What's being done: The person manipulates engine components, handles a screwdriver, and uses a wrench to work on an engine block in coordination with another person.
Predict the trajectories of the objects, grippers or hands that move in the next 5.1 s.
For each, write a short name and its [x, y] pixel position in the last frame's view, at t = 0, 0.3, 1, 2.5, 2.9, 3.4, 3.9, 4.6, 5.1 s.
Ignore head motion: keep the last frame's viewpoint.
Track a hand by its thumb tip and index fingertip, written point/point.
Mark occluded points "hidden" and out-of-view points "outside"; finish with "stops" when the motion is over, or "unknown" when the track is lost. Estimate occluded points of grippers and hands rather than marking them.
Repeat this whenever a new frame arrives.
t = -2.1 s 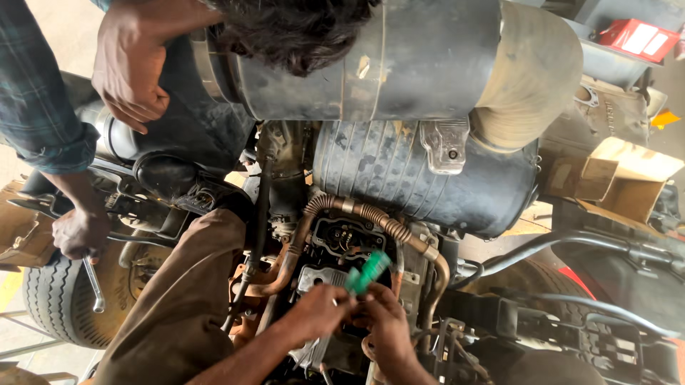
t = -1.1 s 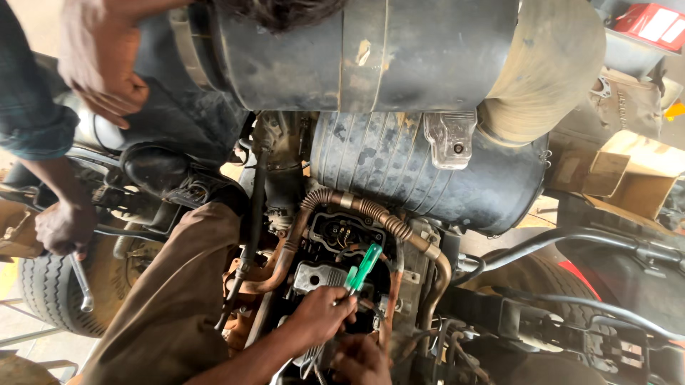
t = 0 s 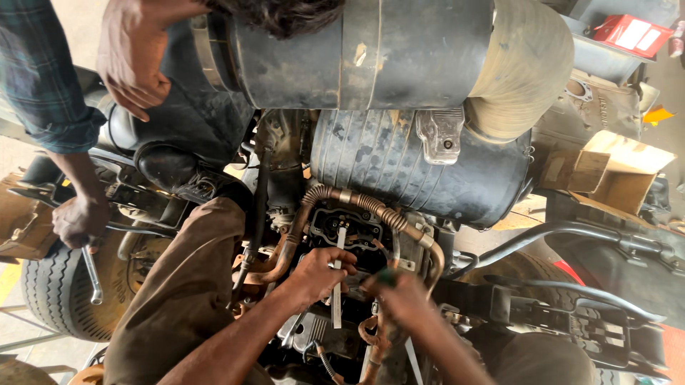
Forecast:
green-handled screwdriver: [385, 280] [345, 301] [443, 200] [397, 284] [365, 348] [383, 228] [415, 237] [421, 219] [432, 208]
flat metal feeler gauge: [338, 274] [337, 257] [315, 245] [332, 225] [295, 230] [310, 242] [270, 234] [309, 246] [300, 227]
silver ring wrench: [292, 330] [292, 330] hidden [314, 313] [323, 316] [364, 208] [387, 215] [369, 191] [144, 125]
left hand: [343, 274]/[352, 261] [340, 269]/[320, 231] [310, 257]/[307, 253] [326, 237]/[327, 232] [295, 234]/[301, 233] [302, 263]/[301, 257] [252, 269]/[255, 250] [290, 272]/[290, 257] [289, 232]/[289, 227]
right hand: [371, 287]/[373, 292] [327, 311]/[332, 309] [436, 201]/[448, 185] [384, 299]/[376, 291] [359, 365]/[360, 351] [362, 240]/[357, 230] [394, 253]/[381, 237] [394, 224]/[388, 222] [416, 214]/[424, 199]

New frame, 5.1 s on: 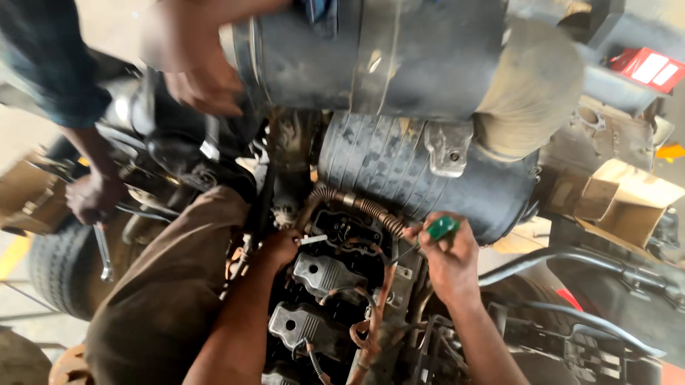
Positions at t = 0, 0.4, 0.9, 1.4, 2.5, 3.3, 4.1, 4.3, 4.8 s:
green-handled screwdriver: [439, 229] [453, 241] [422, 241] [422, 240] [424, 238] [400, 234] [413, 233] [413, 232] [395, 231]
flat metal feeler gauge: [310, 240] [316, 238] [323, 241] stops
right hand: [423, 233]/[432, 221] [438, 239]/[456, 229] [410, 241]/[427, 233] [409, 239]/[428, 231] [410, 237]/[431, 230] [393, 238]/[400, 221] [410, 234]/[416, 218] [409, 233]/[414, 218] [412, 215]/[406, 226]

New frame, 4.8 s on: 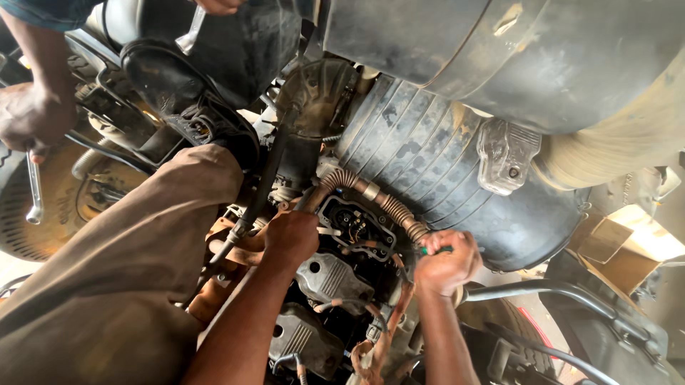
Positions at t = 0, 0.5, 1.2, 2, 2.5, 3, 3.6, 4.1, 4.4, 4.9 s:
left hand: [308, 232]/[309, 231] [307, 234]/[308, 232] [307, 233]/[306, 233] [329, 237]/[325, 242] [327, 240]/[321, 246] [312, 239]/[309, 243] [307, 238]/[316, 239] [306, 231]/[307, 230] [309, 237]/[319, 233] [312, 241]/[309, 241]
right hand: [459, 237]/[447, 248] [455, 237]/[444, 242] [443, 237]/[444, 233] [450, 237]/[453, 231] [447, 244]/[448, 236] [445, 257]/[447, 247] [439, 244]/[440, 234] [443, 242]/[442, 232] [441, 240]/[441, 231] [435, 240]/[437, 231]

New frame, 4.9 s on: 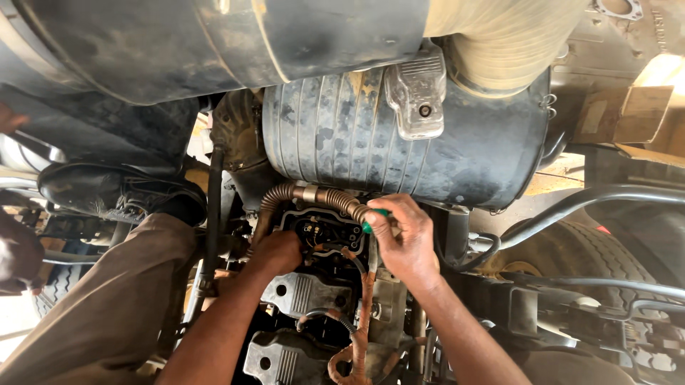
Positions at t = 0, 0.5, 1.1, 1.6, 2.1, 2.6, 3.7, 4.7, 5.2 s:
left hand: [294, 255]/[295, 256] [287, 258]/[300, 256] [287, 262]/[297, 255] [287, 253]/[300, 245] [298, 255]/[299, 249] [291, 245]/[282, 246] [295, 250]/[302, 244] [296, 244]/[285, 240] [298, 250]/[308, 245]
right hand: [368, 214]/[370, 203] [367, 211]/[369, 200] [370, 208]/[373, 199] [374, 205]/[377, 196] [368, 208]/[372, 198] [378, 209]/[380, 198] stops

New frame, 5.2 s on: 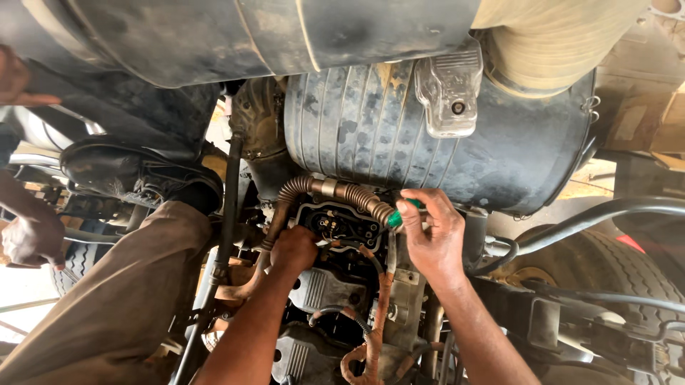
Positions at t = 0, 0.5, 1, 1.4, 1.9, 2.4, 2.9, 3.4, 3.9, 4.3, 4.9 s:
green-handled screwdriver: [399, 216] [403, 212] [389, 218] [380, 222] [379, 224] [387, 219] [385, 220] [374, 228] [379, 226] stops
left hand: [311, 244]/[322, 239] [317, 246]/[322, 239] [319, 250]/[322, 244] [320, 251]/[317, 247] [313, 258]/[312, 257] [307, 254]/[311, 254] [312, 252]/[312, 255] [314, 249]/[314, 252] [306, 249]/[306, 255] [315, 248]/[323, 246] [301, 246]/[317, 242]
right hand: [398, 203]/[403, 192] [406, 201]/[410, 190] [392, 206]/[393, 194] [380, 215]/[381, 200] [377, 216]/[379, 202] [385, 210]/[387, 196] [380, 213]/[391, 196] [375, 221]/[377, 208] [375, 224]/[384, 206] [376, 223]/[383, 205] [383, 222]/[391, 204]

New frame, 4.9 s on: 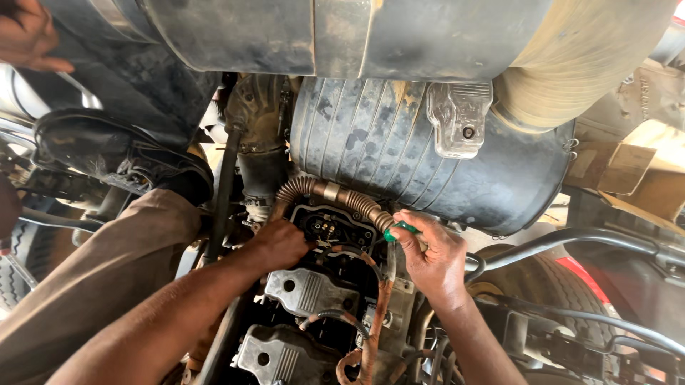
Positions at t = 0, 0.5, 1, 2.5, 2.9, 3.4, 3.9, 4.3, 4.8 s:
green-handled screwdriver: [396, 232] [392, 230] [393, 232] [400, 239] [404, 235] [401, 238] [400, 236] [398, 236] [407, 246]
flat metal feeler gauge: [314, 246] [320, 248] [319, 250] [289, 242] stops
left hand: [297, 249]/[311, 245] [306, 252]/[316, 250] [308, 252]/[325, 250] [365, 250]/[363, 236] [363, 257]/[363, 251] [364, 255]/[363, 246] [362, 257]/[361, 252] [365, 259]/[363, 249] [367, 250]/[362, 238]
right hand: [396, 229]/[404, 214] [387, 228]/[394, 212] [390, 227]/[396, 210] [390, 242]/[400, 223] [396, 238]/[406, 218] [392, 242]/[401, 222] [390, 240]/[399, 220] [387, 241]/[396, 222] [392, 249]/[400, 228]

